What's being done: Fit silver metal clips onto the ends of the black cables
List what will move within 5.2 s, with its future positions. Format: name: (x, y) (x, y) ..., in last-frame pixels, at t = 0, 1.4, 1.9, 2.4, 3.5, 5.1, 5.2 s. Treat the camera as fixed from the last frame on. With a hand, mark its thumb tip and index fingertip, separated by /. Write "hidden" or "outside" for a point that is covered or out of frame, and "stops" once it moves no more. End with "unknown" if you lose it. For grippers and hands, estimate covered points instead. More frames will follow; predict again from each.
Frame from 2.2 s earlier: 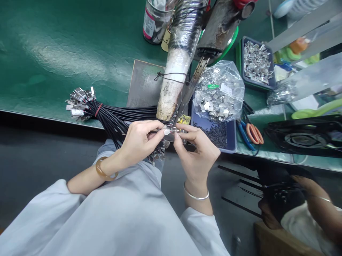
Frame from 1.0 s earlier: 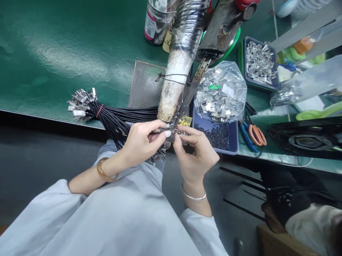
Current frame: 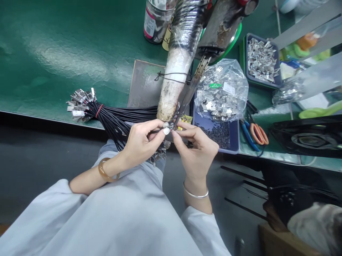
black cable: (155, 131) (156, 134) (153, 141) (155, 139) (156, 136) stops
silver metal clip: (172, 127) (175, 132) (175, 145) (174, 140) (173, 132) (169, 131) (169, 131)
left hand: (166, 130)/(167, 135) (166, 133)/(169, 138) (166, 141)/(167, 146) (166, 142)/(164, 147) (163, 138)/(160, 141) (164, 135)/(164, 142) (164, 135)/(164, 142)
right hand: (173, 132)/(172, 136) (175, 138)/(174, 141) (183, 138)/(184, 142) (198, 122)/(199, 124) (174, 136)/(170, 142) unknown

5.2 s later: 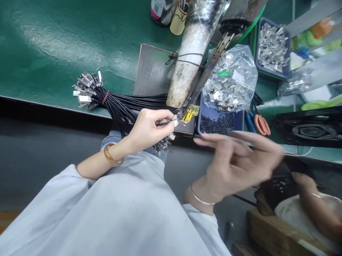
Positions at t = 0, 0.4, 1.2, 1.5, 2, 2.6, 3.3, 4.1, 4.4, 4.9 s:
black cable: (163, 123) (166, 122) (167, 122) (166, 124) (154, 121) hidden hidden hidden hidden hidden
silver metal clip: (178, 118) (182, 119) (181, 120) (181, 123) (174, 139) hidden hidden hidden hidden hidden
black cable: hidden hidden hidden hidden hidden hidden (165, 116) (162, 122) (164, 122) (164, 126)
silver metal clip: hidden hidden hidden hidden hidden hidden hidden (215, 115) (193, 123) (189, 123)
left hand: (173, 122)/(172, 130) (174, 120)/(175, 128) (174, 119)/(174, 128) (173, 122)/(174, 129) (167, 117)/(165, 122) (158, 106)/(158, 108) (170, 125)/(165, 130) (170, 125)/(173, 127) (176, 123)/(177, 127) (176, 128)/(174, 133)
right hand: (210, 137)/(211, 135) (184, 125)/(184, 129) (184, 123)/(183, 128) (183, 125)/(182, 131) (217, 143)/(214, 139) (227, 112)/(229, 118) (211, 114)/(214, 117) (211, 114)/(215, 119) (191, 129)/(192, 129) (194, 126)/(195, 129)

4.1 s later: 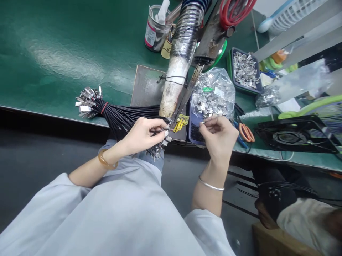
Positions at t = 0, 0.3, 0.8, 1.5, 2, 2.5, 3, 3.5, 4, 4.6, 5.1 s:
silver metal clip: (203, 124) (182, 131) (180, 131) (180, 130) (174, 128) stops
left hand: (163, 133)/(166, 135) (168, 131)/(170, 135) (169, 135)/(167, 141) (166, 133)/(167, 138) (168, 130)/(171, 135) (168, 127)/(169, 133) (167, 127)/(170, 132) (166, 129)/(167, 137) (167, 127)/(170, 131) (168, 126)/(172, 130) (167, 128)/(170, 133)
right hand: (200, 123)/(203, 128) (181, 137)/(182, 136) (184, 133)/(185, 136) (182, 137)/(183, 136) (178, 133)/(181, 135) (175, 132)/(176, 136) (175, 133)/(174, 136) (177, 129)/(177, 133) (176, 129)/(177, 133) stops

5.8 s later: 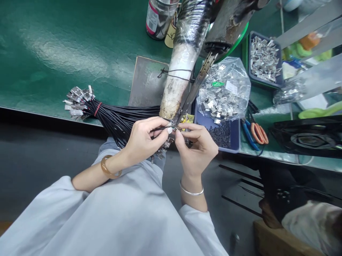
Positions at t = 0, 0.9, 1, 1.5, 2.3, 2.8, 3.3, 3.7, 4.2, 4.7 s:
black cable: (159, 129) (159, 131) (159, 131) (156, 137) (156, 133) (158, 135) (156, 139) (156, 135) (158, 131) (161, 131)
silver metal clip: (175, 129) (174, 129) (174, 130) (177, 139) (173, 133) (171, 133) (175, 142) (177, 139) (176, 132) (176, 129)
left hand: (168, 131)/(171, 132) (167, 131)/(172, 133) (168, 132)/(172, 135) (166, 138)/(172, 139) (164, 134)/(162, 139) (163, 135)/(161, 141) (168, 140)/(166, 147) (168, 137)/(169, 144) (169, 132)/(169, 137) (168, 129)/(169, 137)
right hand: (176, 130)/(176, 138) (175, 133)/(175, 140) (175, 135)/(174, 142) (211, 123)/(215, 129) (176, 135)/(173, 139) (173, 134)/(170, 142) (177, 134)/(175, 145) (189, 142)/(189, 137) (179, 138)/(177, 138) (181, 133)/(180, 134)

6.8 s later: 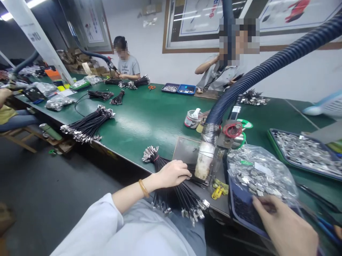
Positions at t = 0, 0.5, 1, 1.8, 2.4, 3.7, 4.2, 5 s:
black cable: hidden hidden (186, 179) (194, 187) (196, 184) stops
silver metal clip: hidden hidden (276, 199) (212, 194) (213, 190) stops
left hand: (188, 177)/(188, 177) (190, 184)/(189, 185) (191, 185)/(189, 186) (206, 196)/(203, 200) (206, 188)/(207, 193) (206, 187)/(209, 192) (206, 188)/(209, 194) (208, 188)/(213, 193)

